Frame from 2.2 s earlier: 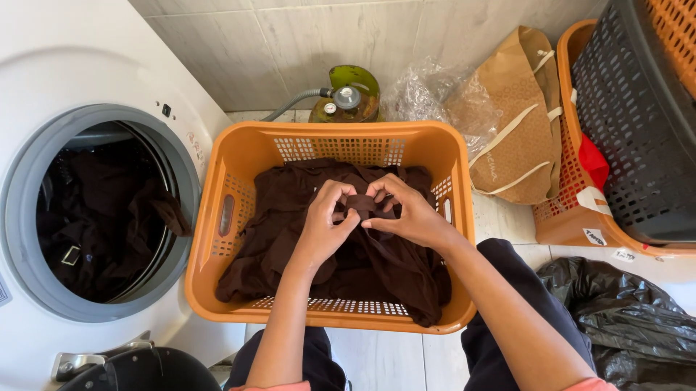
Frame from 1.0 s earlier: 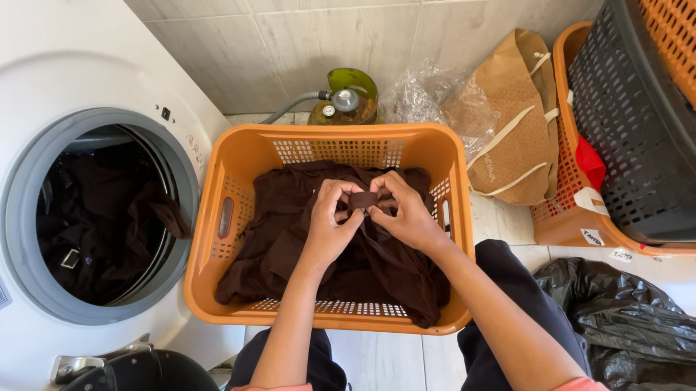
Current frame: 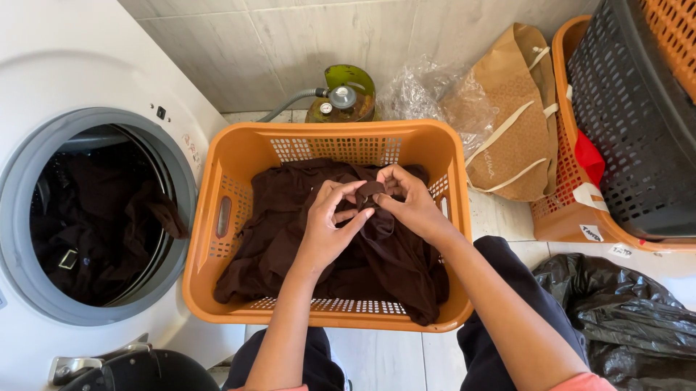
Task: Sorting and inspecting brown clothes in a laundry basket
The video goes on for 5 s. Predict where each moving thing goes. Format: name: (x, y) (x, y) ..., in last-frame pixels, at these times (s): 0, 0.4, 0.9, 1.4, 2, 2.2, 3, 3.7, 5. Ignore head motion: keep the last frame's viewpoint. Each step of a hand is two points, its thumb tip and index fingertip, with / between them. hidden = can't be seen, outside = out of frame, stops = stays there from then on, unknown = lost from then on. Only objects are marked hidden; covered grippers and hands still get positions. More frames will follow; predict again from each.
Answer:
left hand: (371, 212)/(365, 182) (360, 201)/(358, 174) (365, 202)/(364, 174) (350, 201)/(353, 171) (368, 201)/(368, 187) (357, 190)/(362, 181) (361, 205)/(363, 177) (344, 196)/(348, 198) (363, 204)/(360, 194)
right hand: (375, 199)/(375, 188) (366, 203)/(370, 176) (370, 195)/(376, 174) (369, 204)/(366, 175) (386, 187)/(375, 175) (387, 178)/(382, 169) (368, 195)/(371, 174) (363, 205)/(359, 193) (368, 207)/(372, 200)

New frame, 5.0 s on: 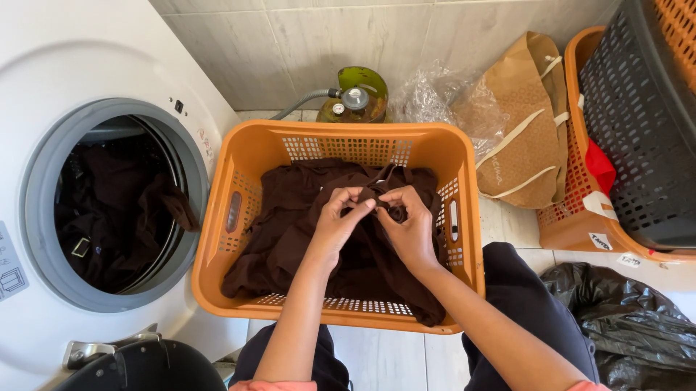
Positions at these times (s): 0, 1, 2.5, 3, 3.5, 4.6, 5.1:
left hand: (373, 204)/(370, 195) (368, 217)/(371, 206) (381, 213)/(375, 199) (370, 199)/(371, 190) (370, 201)/(368, 199) (360, 197)/(358, 197) (371, 204)/(370, 206)
right hand: (378, 208)/(382, 201) (368, 217)/(366, 189) (380, 208)/(380, 204) (376, 212)/(386, 198) (378, 206)/(385, 199) (370, 218)/(372, 188) (373, 210)/(375, 188)

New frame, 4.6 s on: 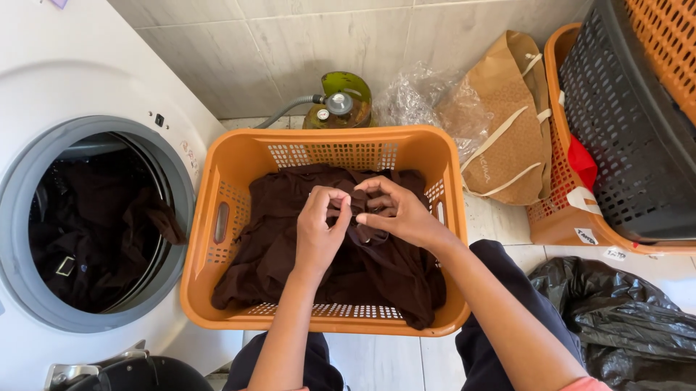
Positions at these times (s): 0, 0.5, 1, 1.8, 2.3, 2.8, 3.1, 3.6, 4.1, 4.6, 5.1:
brown apron with buckle strap: (365, 245) (364, 248) (364, 248) (367, 245) (360, 251) (371, 264) (378, 259) (383, 275) (375, 265) (354, 262) (325, 223)
left hand: (346, 200)/(344, 201) (357, 206)/(357, 209) (358, 203)/(358, 205) (354, 206)/(357, 202) (332, 218)/(334, 213) (366, 268)/(368, 257) (376, 275)/(384, 270) (375, 278)/(383, 274) (331, 254)/(344, 262) (287, 204)/(303, 212) (273, 166)/(241, 145)
right hand: (358, 221)/(359, 191) (361, 213)/(362, 190) (364, 204)/(360, 185) (389, 182)/(388, 157) (377, 203)/(386, 186) (413, 167)/(409, 178) (463, 139)/(454, 147) (407, 236)/(388, 205) (479, 137)/(475, 106) (514, 151)/(496, 140) (394, 245)/(395, 235)

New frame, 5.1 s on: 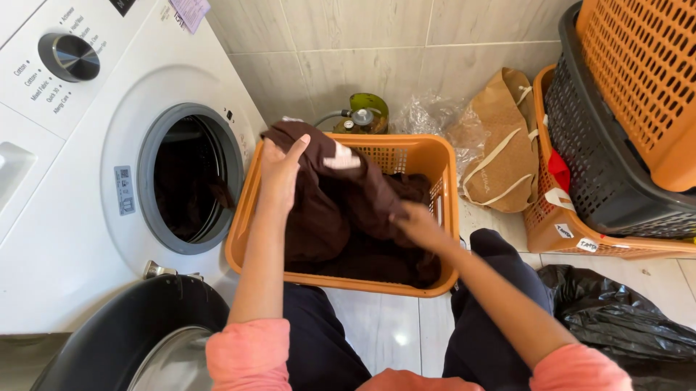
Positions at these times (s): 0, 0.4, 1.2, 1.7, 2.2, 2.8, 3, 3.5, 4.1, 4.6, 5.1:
brown apron with buckle strap: (337, 198) (369, 179) (451, 153) (395, 161) (349, 180) (348, 208) (341, 220) (331, 208) (338, 134) (340, 172) (338, 223)
left hand: (304, 146)/(282, 131) (248, 134)/(241, 137) (385, 210)/(378, 186) (277, 152)/(276, 152) (210, 142)/(208, 131) (264, 189)/(262, 160) (256, 218)/(253, 180) (238, 171)/(229, 173) (211, 107)/(214, 90) (236, 194)/(249, 191) (284, 244)/(275, 243)
right hand: (391, 224)/(392, 217) (461, 132)/(449, 118) (475, 139)/(472, 82) (505, 141)/(504, 103) (496, 141)/(512, 126) (435, 167)/(442, 146) (408, 230)/(410, 190) (393, 264)/(379, 220) (451, 60)/(436, 52) (420, 203)/(400, 199) (386, 214)/(379, 189)

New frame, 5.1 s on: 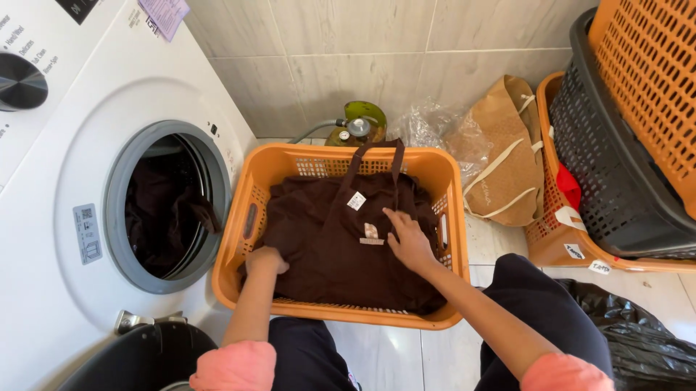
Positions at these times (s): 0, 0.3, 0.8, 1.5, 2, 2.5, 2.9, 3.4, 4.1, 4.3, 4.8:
brown apron with buckle strap: (339, 244) (348, 249) (353, 246) (350, 244) (326, 257) stops
brown apron with white lettering: (174, 219) (174, 219) (174, 219) (174, 219) (174, 219) (174, 219) (174, 219) (162, 219) (151, 203) (290, 176) (358, 199)
left hand: (282, 267)/(272, 265) (342, 219)/(345, 219) (349, 194)/(351, 190) (320, 206)/(320, 198) (309, 291)/(299, 250) (297, 280)/(294, 261) (276, 256)/(271, 256) (182, 214)/(173, 213) (325, 188)/(316, 177) (304, 197)/(277, 168) (299, 200)/(321, 225)
right hand: (391, 237)/(383, 209) (387, 199)/(394, 185) (389, 187)/(400, 174) (425, 208)/(430, 193) (389, 277)/(388, 243) (385, 281)/(386, 243) (394, 292)/(381, 276) (331, 267)/(325, 255) (252, 191)/(271, 195) (334, 149)/(334, 171) (430, 162)/(406, 173)

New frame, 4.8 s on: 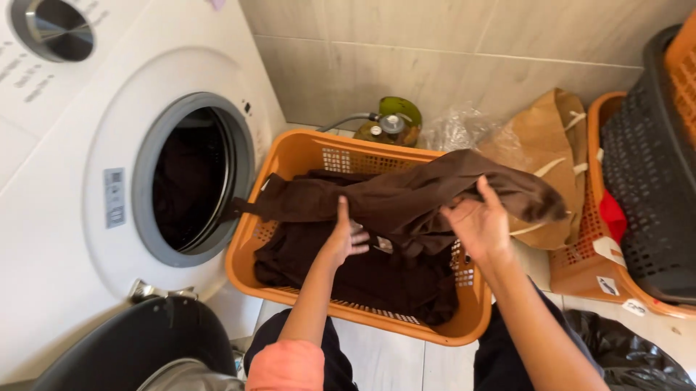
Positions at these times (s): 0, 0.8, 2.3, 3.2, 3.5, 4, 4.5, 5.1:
brown apron with white lettering: (413, 201) (415, 225) (414, 239) (411, 246) (408, 245) (407, 247) (407, 244) (412, 239)
left hand: (339, 191)/(353, 219) (385, 205)/(391, 191) (396, 200)/(399, 196) (408, 207)/(385, 197) (405, 209)/(405, 192) (391, 203)/(399, 202) (385, 198)/(390, 191) (400, 208)/(395, 201)
right hand: (488, 173)/(459, 181) (375, 294)/(385, 327) (426, 207)/(422, 193) (414, 210)/(420, 192) (409, 214)/(409, 202) (398, 229)/(398, 209) (404, 222)/(403, 196) (422, 202)/(410, 201)

